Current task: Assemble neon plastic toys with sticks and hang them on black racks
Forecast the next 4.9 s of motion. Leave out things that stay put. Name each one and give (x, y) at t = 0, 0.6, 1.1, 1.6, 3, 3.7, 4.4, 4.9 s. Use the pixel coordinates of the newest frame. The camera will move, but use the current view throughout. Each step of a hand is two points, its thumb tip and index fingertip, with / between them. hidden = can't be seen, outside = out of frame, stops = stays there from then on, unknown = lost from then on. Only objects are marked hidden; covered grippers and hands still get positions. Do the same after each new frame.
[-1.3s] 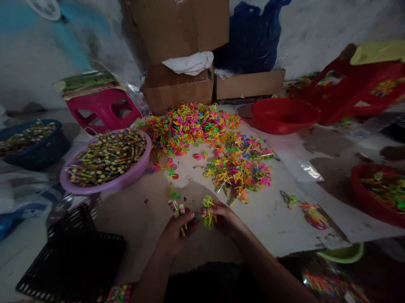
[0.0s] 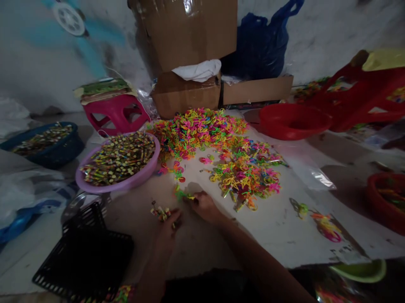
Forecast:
bundle of candy sticks: (163, 214) (185, 197) (186, 213) (194, 216) (188, 213) (195, 213) (197, 218) (192, 217)
yellow-green plastic toy bicycle: (189, 198) (204, 199) (216, 205) (210, 210) (219, 204) (214, 212) (218, 220) (217, 218)
left hand: (180, 212)/(177, 210) (192, 201)/(185, 199) (205, 214)/(196, 212) (209, 221)/(209, 220) (204, 214)/(200, 210) (200, 217)/(199, 214) (212, 223)/(206, 229) (206, 222)/(203, 220)
right hand: (194, 201)/(193, 205) (202, 197)/(207, 204) (216, 201)/(217, 207) (214, 217)/(212, 216) (221, 199)/(223, 209) (220, 206)/(221, 215) (220, 213)/(225, 223) (222, 211)/(226, 222)

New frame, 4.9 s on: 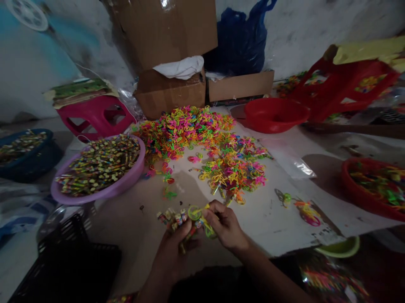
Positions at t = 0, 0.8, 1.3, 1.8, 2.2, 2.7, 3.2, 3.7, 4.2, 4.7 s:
bundle of candy sticks: (177, 221) (191, 224) (167, 217) (147, 214) (163, 182) (159, 207) (178, 222) (182, 231) (178, 214) (169, 217)
yellow-green plastic toy bicycle: (201, 219) (205, 215) (221, 198) hidden hidden hidden hidden hidden hidden hidden
green plastic toy: (170, 194) (170, 194) (170, 194) (176, 194) (285, 195) (277, 202) stops
green toy bicycle with red wheels: (168, 178) (168, 178) (168, 178) (168, 178) (168, 180) (187, 211) (195, 207) (197, 219) (225, 167) hidden
pink-wheeled plastic toy bicycle: (195, 158) (195, 158) (195, 158) (195, 158) (195, 158) (195, 158) (195, 158) (195, 158) (195, 158) (179, 188)
left hand: (191, 225)/(188, 222) (200, 225)/(197, 216) (181, 215)/(177, 215) (161, 211)/(160, 212) (167, 182)/(163, 173) (171, 207)/(173, 204) (190, 221)/(190, 220) (198, 230)/(194, 231) (182, 214)/(178, 208) (176, 214)/(177, 217)
right hand: (205, 211)/(210, 222) (208, 206)/(213, 217) (221, 189)/(223, 191) (175, 195)/(178, 201) (281, 203)/(280, 200) (204, 202)/(196, 197) (196, 203)/(198, 212) (197, 209)/(203, 221) (222, 163)/(223, 162) (183, 199)/(177, 198)

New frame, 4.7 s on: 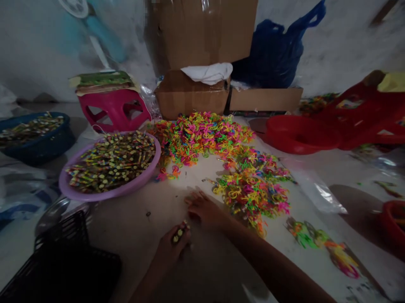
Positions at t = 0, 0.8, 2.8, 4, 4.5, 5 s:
bundle of candy sticks: (180, 233) (196, 239) (165, 221) (207, 266) (211, 259) (216, 261)
pink-wheeled plastic toy bicycle: (192, 199) (211, 229) hidden hidden hidden hidden
red-pink plastic toy bicycle: hidden hidden (187, 217) (220, 247) (224, 241) (225, 235)
orange-yellow plastic toy bicycle: hidden hidden (199, 204) (227, 213) stops
left hand: (189, 231)/(187, 234) (208, 236)/(204, 233) (177, 215)/(174, 214) (217, 260)/(215, 266) (223, 256)/(217, 264) (223, 256)/(221, 255)
right hand: (196, 214)/(189, 211) (217, 223)/(219, 235) (196, 239)/(186, 231) (225, 240)/(229, 255) (230, 232)/(232, 248) (237, 223)/(238, 240)

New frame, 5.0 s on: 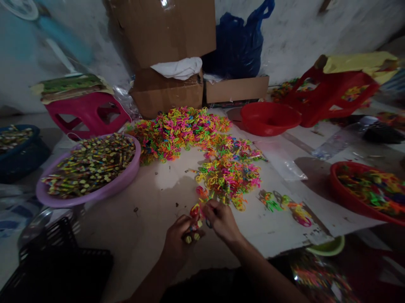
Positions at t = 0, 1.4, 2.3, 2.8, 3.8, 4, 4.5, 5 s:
bundle of candy sticks: (193, 233) (179, 218) (167, 206) (157, 209) (150, 224) (163, 215) (176, 215) (164, 224)
orange-yellow plastic toy bicycle: (202, 194) (188, 212) (233, 179) hidden hidden hidden hidden hidden
red and green plastic toy: hidden hidden hidden hidden hidden (221, 208) (274, 222) (270, 222)
left hand: (198, 228)/(198, 228) (188, 214)/(188, 215) (175, 204)/(176, 201) (164, 202)/(159, 199) (159, 216)/(158, 211) (172, 210)/(169, 206) (181, 213)/(180, 210) (174, 221)/(174, 215)
right hand: (209, 199)/(211, 213) (192, 208)/(195, 218) (223, 178)/(224, 181) unknown

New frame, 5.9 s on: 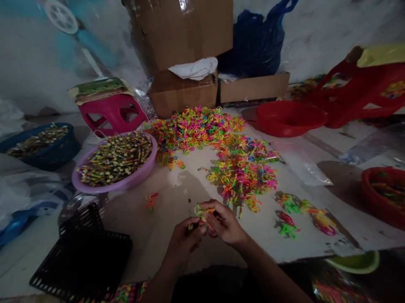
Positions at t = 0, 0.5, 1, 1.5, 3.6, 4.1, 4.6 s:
bundle of candy sticks: (194, 226) (197, 222) (188, 218) hidden hidden hidden hidden
orange and pink plastic toy bicycle: (151, 200) (151, 200) (194, 207) (200, 204) (208, 200) (243, 213) (176, 225)
black slotted plastic rack: (81, 222) (81, 222) (81, 222) (81, 222) hidden (201, 233) (202, 232)
left hand: (204, 226)/(202, 223) (201, 219)/(203, 217) (195, 218)/(196, 210) (203, 213)/(203, 205) unknown
right hand: (205, 213)/(199, 208) (210, 203)/(207, 200) (193, 211)/(192, 211) (204, 207)/(201, 213) (209, 208)/(214, 211) (220, 216)/(221, 211) (172, 227)/(169, 227)

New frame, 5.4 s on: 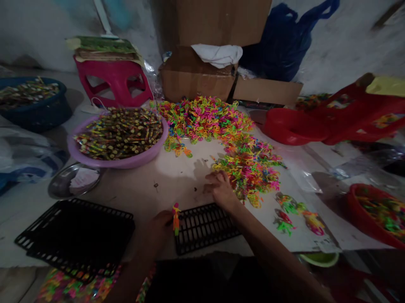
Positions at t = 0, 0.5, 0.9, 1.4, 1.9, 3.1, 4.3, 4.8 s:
black slotted plastic rack: (209, 226) (211, 228) (210, 226) (210, 225) (208, 225) (219, 225) (217, 225) hidden
orange, pink and yellow toy bicycle: (218, 178) (202, 184) (207, 202) (187, 218) (177, 219) (188, 218) (188, 221) hidden
orange and pink plastic toy bicycle: hidden hidden (207, 174) (207, 174) (207, 174) (200, 210) (199, 218) hidden
left hand: (173, 221)/(179, 221) (175, 222)/(181, 215) (172, 221)/(178, 220) (169, 224)/(179, 218) (169, 225)/(178, 218) (185, 220)/(188, 220) (183, 221)/(188, 221) unknown
right hand: (209, 187)/(204, 189) (199, 195)/(202, 195) (194, 213)/(195, 210) (181, 217)/(182, 220) (179, 216)/(177, 216) (201, 215)/(193, 215) (196, 216)/(195, 221) (237, 199)/(237, 203)

